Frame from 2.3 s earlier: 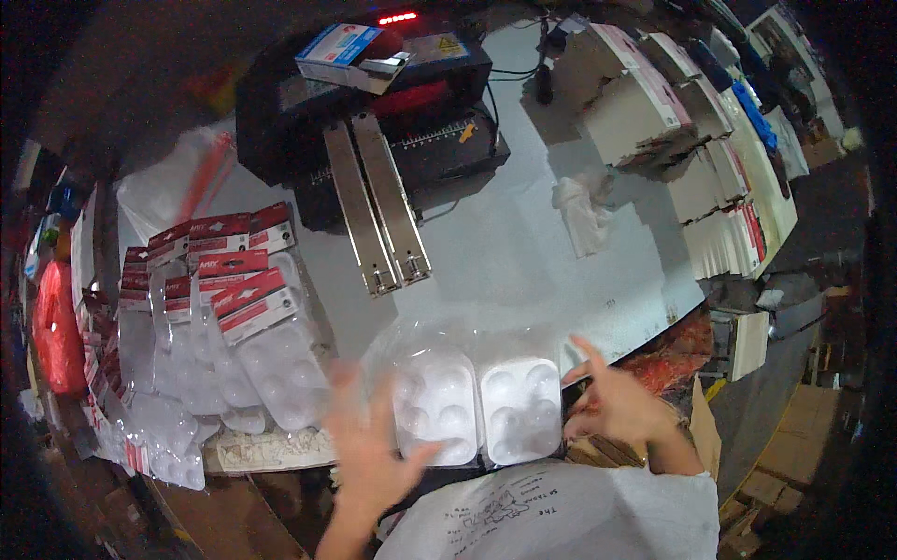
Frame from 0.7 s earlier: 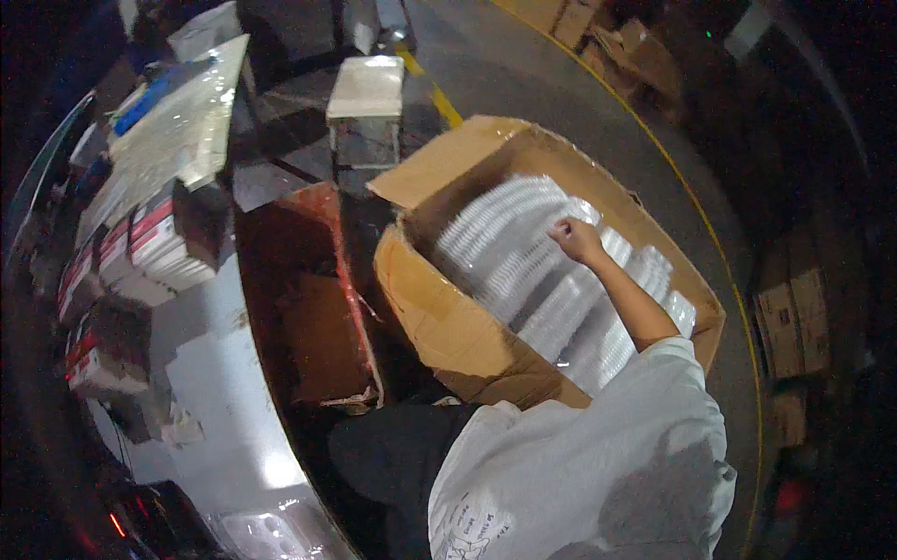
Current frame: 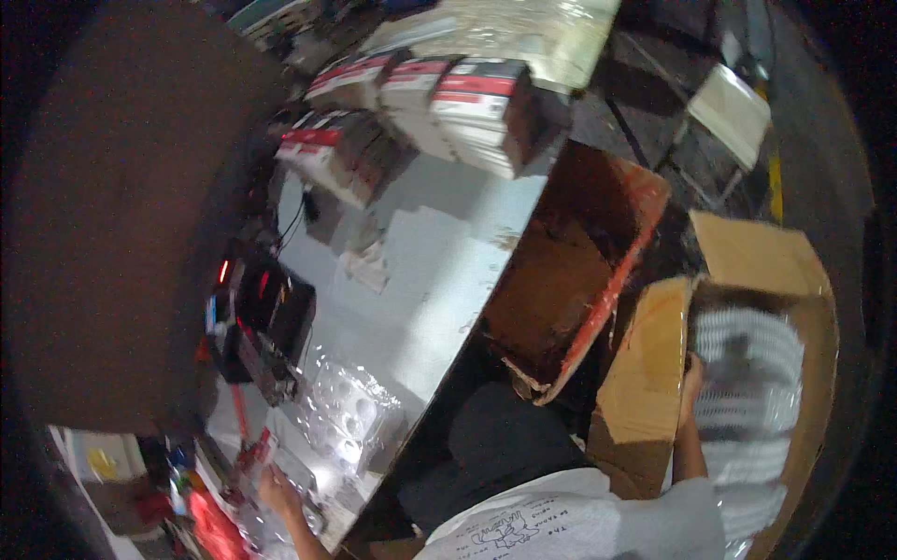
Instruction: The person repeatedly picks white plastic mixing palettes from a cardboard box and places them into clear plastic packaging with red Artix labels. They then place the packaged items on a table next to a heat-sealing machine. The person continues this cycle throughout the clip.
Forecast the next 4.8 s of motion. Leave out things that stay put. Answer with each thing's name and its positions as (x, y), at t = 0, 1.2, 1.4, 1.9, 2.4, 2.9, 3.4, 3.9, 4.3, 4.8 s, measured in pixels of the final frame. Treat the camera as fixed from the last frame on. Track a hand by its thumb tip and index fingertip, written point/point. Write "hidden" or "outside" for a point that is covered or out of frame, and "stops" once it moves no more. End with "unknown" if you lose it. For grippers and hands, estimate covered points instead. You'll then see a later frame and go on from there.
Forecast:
crumpled white cloth: (367, 259) (367, 259) (367, 259) (305, 253) stops
stack of header cards: (343, 157) (343, 157) (343, 157) (343, 157) (347, 157) (352, 239) (341, 271) stops
bagged white palette: (326, 441) (326, 441) (326, 441) (326, 441) (326, 441) (326, 441) (326, 441) (333, 448) (350, 452) (337, 448)
red Artix header card: hidden hidden hidden hidden hidden hidden hidden (312, 249) (324, 399) (319, 405)
left hand: (277, 468)/(274, 465) outside outside (352, 487)/(359, 470) (342, 482)/(341, 468) (342, 487)/(334, 478) (330, 434)/(328, 439) (311, 444)/(313, 442) (325, 434)/(331, 431) (312, 434)/(322, 437)
right hand: (683, 356)/(691, 346) (488, 274)/(465, 255) (411, 274)/(391, 254) (331, 260)/(314, 251) (344, 161)/(343, 102) (370, 239)/(339, 174) (365, 230)/(364, 168) (304, 307)/(301, 263) (305, 407)/(316, 391) (311, 393)/(324, 385)

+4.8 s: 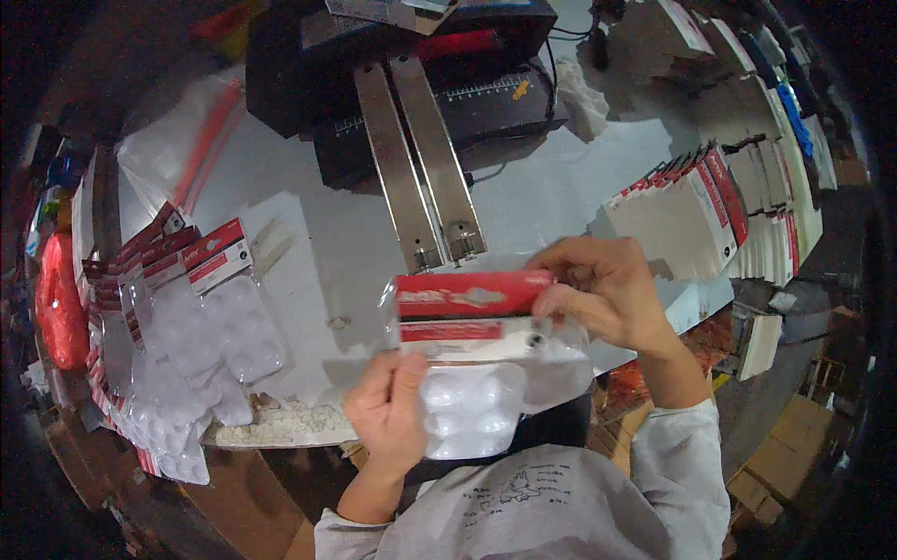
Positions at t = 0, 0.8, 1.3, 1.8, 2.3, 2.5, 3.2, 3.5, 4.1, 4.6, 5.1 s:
bagged white palette: (469, 406) (460, 344) (318, 357) stops
red Artix header card: (471, 314) (419, 243) (271, 281) (284, 276) stops
bagged white palette: hidden hidden (441, 370) (441, 370) (502, 410) (502, 418) (494, 419) (495, 428) (498, 422) (472, 411) (466, 372)
red Artix header card: hidden hidden hidden hidden hidden hidden (729, 183) (709, 276) (519, 362) (458, 319) (433, 267)
left hand: (420, 354)/(425, 361) (381, 283)/(395, 301) (256, 327)/(246, 314) (425, 375)/(394, 335) (441, 376)/(451, 368) (463, 380)/(470, 375) (471, 381)/(477, 383) (469, 385)/(478, 365) (469, 389)/(469, 388) (410, 364)/(430, 367) (388, 305)/(407, 317)
right hand: (519, 313)/(526, 303) (496, 251)/(495, 270) (591, 269)/(600, 245) (559, 323)/(576, 293) (692, 246)/(719, 205) (686, 212)/(722, 165) (685, 199)/(719, 157) (662, 287)/(683, 228) (514, 376)/(517, 342) (533, 350)/(524, 349) (503, 279)/(504, 293)

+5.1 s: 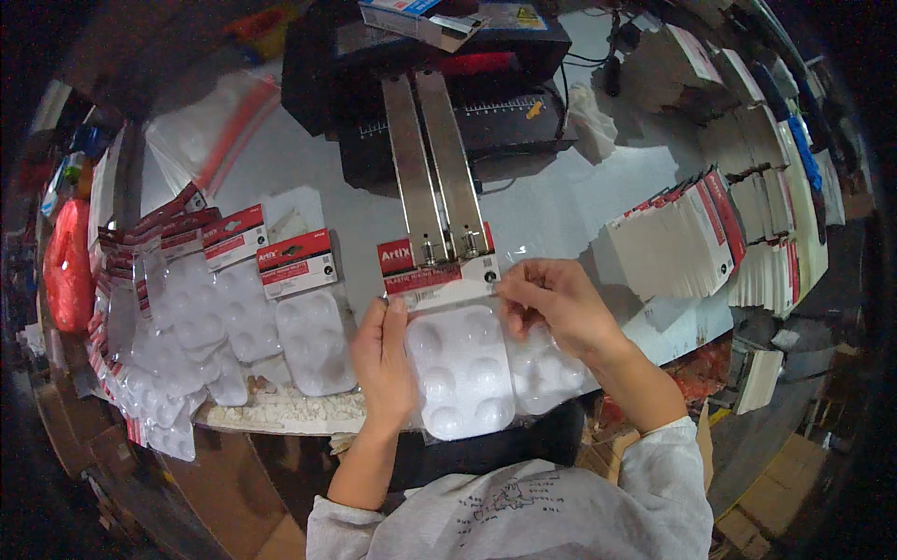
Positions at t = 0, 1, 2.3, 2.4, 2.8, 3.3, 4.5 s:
bagged white palette: (461, 371) (299, 351) (299, 351) (299, 351) (299, 351) (299, 351) hidden
red Artix header card: (439, 269) (289, 270) (289, 270) (289, 270) (289, 270) (289, 270) hidden
bagged white palette: (436, 345) (436, 345) (483, 422) (486, 415) (457, 411) (457, 345) (303, 356)
red Artix header card: hidden (722, 206) (509, 359) (507, 354) (451, 321) (428, 245) (279, 275)
bagged white palette: hidden hidden (426, 340) (426, 340) hidden hidden (462, 417)
left hand: (393, 299)/(410, 314) (485, 317)/(456, 308) (460, 377)/(460, 384) (454, 375)/(455, 383) (396, 354)/(412, 365) (390, 282)/(397, 303) (432, 361)/(435, 349)
right hand: (504, 285)/(504, 298) (685, 223)/(721, 175) (504, 361)/(504, 340) (513, 347)/(511, 327) (525, 349)/(520, 357) (504, 255)/(494, 266) (686, 206)/(730, 190)

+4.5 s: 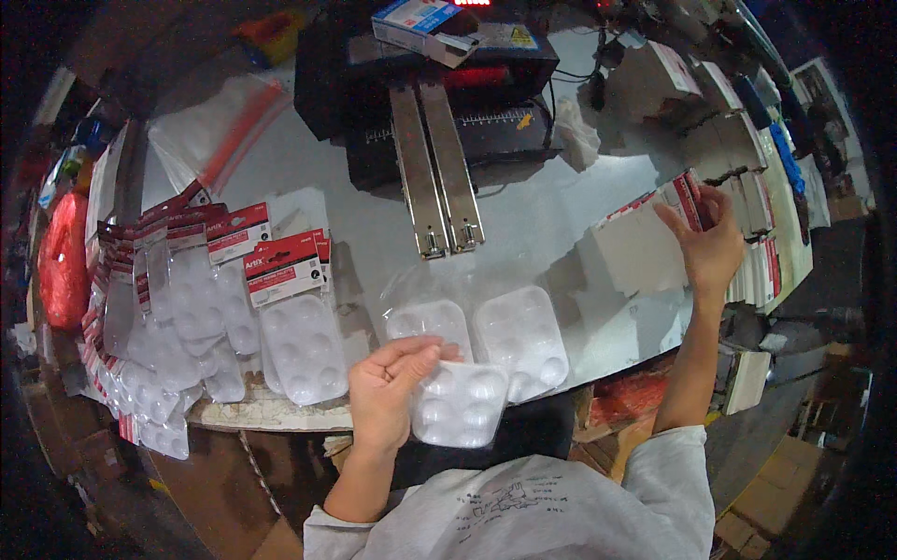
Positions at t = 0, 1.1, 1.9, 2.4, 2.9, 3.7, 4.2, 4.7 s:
bagged white palette: (460, 403) (483, 418) (453, 387) (455, 354) (440, 347) (316, 355) stops
red Artix header card: (691, 200) (503, 334) (449, 301) (436, 266) (404, 247) (291, 270) stops
bagged white palette: (426, 325) (426, 325) hidden hidden hidden (428, 339) (492, 406) (487, 401)
red Artix header card: hidden hidden hidden hidden hidden (687, 199) (631, 283) (506, 339)
left hand: (430, 350)/(433, 340) (461, 368)/(464, 368) (398, 343)/(408, 350) (394, 294)/(402, 319) (357, 285)/(366, 297) (469, 331)/(454, 327) (465, 357)/(471, 348) (461, 364)/(460, 363)
right hand: (664, 207)/(707, 191) (494, 364)/(526, 324) (518, 344)/(509, 346) (498, 288)/(493, 299) (564, 240)/(562, 226) (664, 205)/(693, 183) (610, 287)/(628, 248) (496, 351)/(501, 325)

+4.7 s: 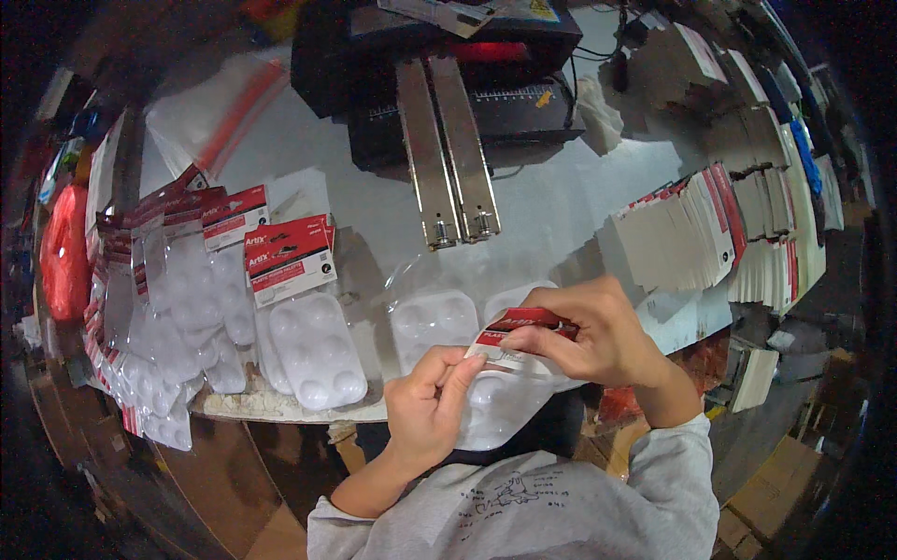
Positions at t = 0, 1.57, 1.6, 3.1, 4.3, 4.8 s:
bagged white palette: (498, 403) (297, 362) (274, 352) (244, 335) stops
red Artix header card: (521, 340) (267, 269) (248, 267) (247, 255) stops
bagged white palette: (433, 322) (433, 322) (433, 322) (492, 393) (463, 382) (470, 361)
red Artix header card: hidden hidden hidden (529, 318) (463, 290) (455, 266)
left hand: (470, 361)/(469, 359) (248, 309)/(242, 300) (245, 310)/(233, 301) (447, 346)/(443, 347) (405, 325)/(415, 323) (402, 299)/(414, 316)
right hand: (510, 352)/(516, 322) (747, 212)/(736, 191) (736, 209)/(735, 187) (518, 344)/(530, 287) (528, 324)/(523, 329) (518, 286)/(520, 303)

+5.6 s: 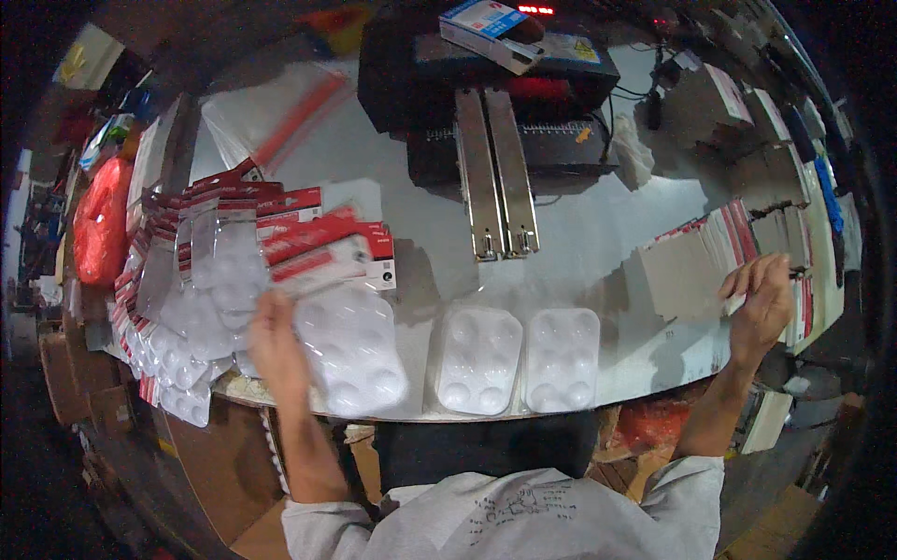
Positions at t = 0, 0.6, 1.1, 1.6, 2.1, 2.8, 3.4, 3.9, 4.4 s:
crumpled white cloth: (631, 151) (631, 151) (631, 151) (630, 139) (624, 139) (628, 172) stops
bagged white palette: (350, 350) (278, 317) stops
red Artix header card: (315, 252) (254, 242) stops
bagged white palette: (478, 360) (478, 360) (478, 360) (478, 360) (478, 360) (478, 360) (490, 362) (503, 400) (511, 403)
red Artix header card: hidden hidden hidden hidden hidden (734, 228) (678, 266) (544, 328) (540, 339)
left hand: (300, 294)/(296, 290) (350, 313)/(347, 281) (429, 330)/(432, 322) (429, 337)/(414, 337) (435, 343)/(426, 340) (458, 313)/(432, 308) (466, 306)/(448, 300) (484, 361)/(483, 344) (492, 361)/(491, 359)
right hand: (776, 261)/(747, 279) (732, 227)/(745, 197) (629, 180)/(634, 165) (633, 161)/(637, 147) (615, 148)/(625, 156) (718, 233)/(741, 209) (652, 292)/(698, 243) (526, 343)/(546, 319) (528, 354)/(547, 322)

